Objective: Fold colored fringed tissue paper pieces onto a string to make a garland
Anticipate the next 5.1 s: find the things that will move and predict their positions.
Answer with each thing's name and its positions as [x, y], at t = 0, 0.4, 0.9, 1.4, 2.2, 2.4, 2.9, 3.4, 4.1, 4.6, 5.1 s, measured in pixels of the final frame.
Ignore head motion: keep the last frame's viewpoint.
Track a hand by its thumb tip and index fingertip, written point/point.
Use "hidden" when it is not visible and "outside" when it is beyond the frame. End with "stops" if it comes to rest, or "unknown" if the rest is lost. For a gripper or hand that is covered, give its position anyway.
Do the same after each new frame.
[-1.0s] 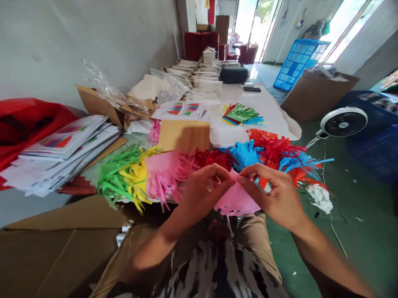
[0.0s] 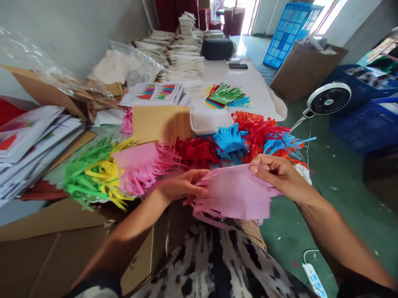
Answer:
pink fringed tissue paper: [238, 192] [232, 184] [229, 182] [228, 181] [228, 180] [232, 181] [232, 179] [224, 181] [232, 181] [229, 181] [232, 182]
left hand: [210, 194]/[209, 187] [215, 186]/[206, 163] [226, 197]/[230, 188] [218, 181]/[216, 186] [217, 174]/[214, 175] [224, 180]/[232, 175] [227, 190]/[236, 186] unknown
right hand: [249, 169]/[252, 175] [238, 169]/[240, 172] [238, 199]/[232, 186] [241, 181]/[240, 185] [239, 177]/[244, 179] [240, 177]/[244, 178] [247, 196]/[238, 185] [243, 190]/[239, 185] [244, 184]/[244, 186] [243, 180]/[246, 183] [248, 191]/[237, 184]

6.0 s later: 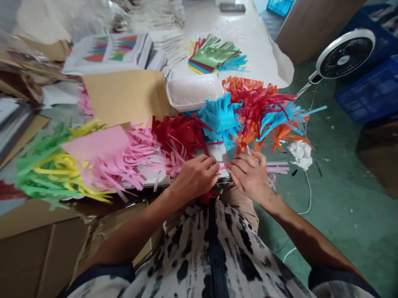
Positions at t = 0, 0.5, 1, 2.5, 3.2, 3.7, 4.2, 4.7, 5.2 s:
pink fringed tissue paper: [223, 166] [221, 165] [220, 168] [223, 165] [221, 165] [220, 164] [220, 164] [219, 164] [213, 223]
left hand: [219, 172]/[217, 170] [211, 169]/[208, 171] [207, 166]/[203, 169] [220, 168]/[217, 169] [210, 165]/[207, 167] [205, 163]/[204, 163] [215, 169]/[214, 170] [216, 168]/[216, 171] [220, 185]/[219, 185]
right hand: [231, 170]/[227, 169] [233, 168]/[234, 168] [234, 167]/[236, 168] [229, 169]/[228, 167] [230, 162]/[234, 164] [234, 161]/[237, 162] [226, 165]/[225, 167] [223, 165]/[222, 164] [226, 164]/[218, 165]

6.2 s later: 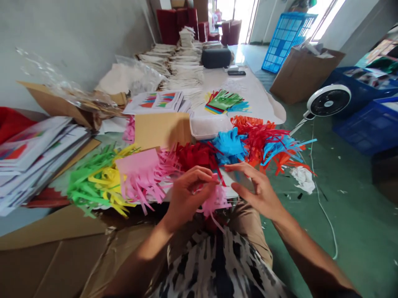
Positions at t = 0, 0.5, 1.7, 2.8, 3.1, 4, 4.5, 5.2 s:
pink fringed tissue paper: [215, 199] [208, 200] [176, 222] outside outside [215, 273] [215, 256] [223, 232]
left hand: [217, 183]/[215, 184] [218, 192]/[216, 187] [189, 205]/[191, 213] [205, 269]/[205, 259] [213, 273]/[212, 267] [219, 257]/[221, 254] [222, 245]/[225, 244] [227, 227]/[230, 230]
right hand: [230, 187]/[224, 172] [218, 187]/[218, 192] [200, 131]/[198, 131] [208, 269]/[209, 279] [224, 268]/[215, 257] [231, 245]/[231, 239] [233, 237]/[236, 243] [234, 217]/[237, 230]

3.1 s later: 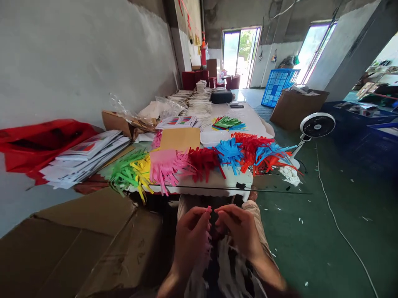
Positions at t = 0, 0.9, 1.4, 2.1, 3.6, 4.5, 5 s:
pink fringed tissue paper: [206, 242] [222, 213] [224, 209] [229, 202] [220, 190] [255, 119] [250, 142]
left hand: [211, 211]/[211, 217] [216, 210]/[218, 213] [218, 204]/[221, 206] [223, 193]/[225, 196] [218, 179]/[220, 180] [219, 171]/[229, 179] unknown
right hand: [218, 211]/[213, 212] [226, 205]/[226, 205] [227, 199]/[230, 205] [228, 187]/[231, 199] [221, 174]/[219, 174] [250, 141]/[244, 132] [218, 155]/[209, 149]

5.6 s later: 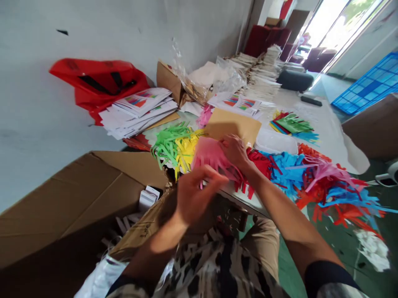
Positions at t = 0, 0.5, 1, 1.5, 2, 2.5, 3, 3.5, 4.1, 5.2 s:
pink fringed tissue paper: [210, 154] [215, 149] [275, 198] [289, 207] [283, 209] [278, 207] [270, 202] [266, 201] [280, 202] [264, 198]
left hand: [221, 172]/[217, 188] [205, 133]/[200, 138] [279, 172]/[264, 169] [273, 188]/[273, 183] [273, 225]/[282, 208] [267, 215]/[276, 211] [258, 197]/[253, 200] [256, 195]/[252, 194] [263, 205]/[275, 207] [257, 202]/[264, 204]
right hand: [219, 143]/[218, 143] [226, 135]/[225, 137] [338, 158]/[278, 132] [311, 205]/[327, 215] [291, 216]/[294, 198] [288, 224]/[281, 213] [283, 204]/[292, 220] [281, 204]/[285, 214] [325, 210]/[320, 199] [280, 217]/[273, 207]

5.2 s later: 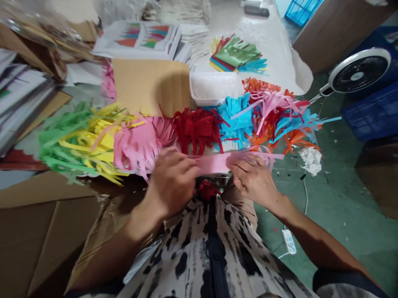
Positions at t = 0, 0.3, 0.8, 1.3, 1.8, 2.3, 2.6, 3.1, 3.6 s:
pink fringed tissue paper: [214, 164] [225, 159] [225, 159] [223, 165] [219, 164] [219, 161] [219, 161] [223, 159] [215, 160]
left hand: [203, 175]/[212, 172] [217, 172]/[222, 169] [219, 168]/[221, 164] [210, 165]/[207, 167] [205, 163]/[200, 165] [203, 160]/[198, 165] [204, 160]/[198, 164] [215, 166]/[220, 161] [189, 160]/[193, 164]
right hand: [234, 174]/[227, 167] [234, 172]/[229, 166] [230, 167]/[228, 164] [233, 161]/[235, 165] [232, 161]/[236, 165] [232, 157]/[239, 163] [231, 156]/[238, 162] [234, 165]/[225, 158] [240, 167]/[235, 167]

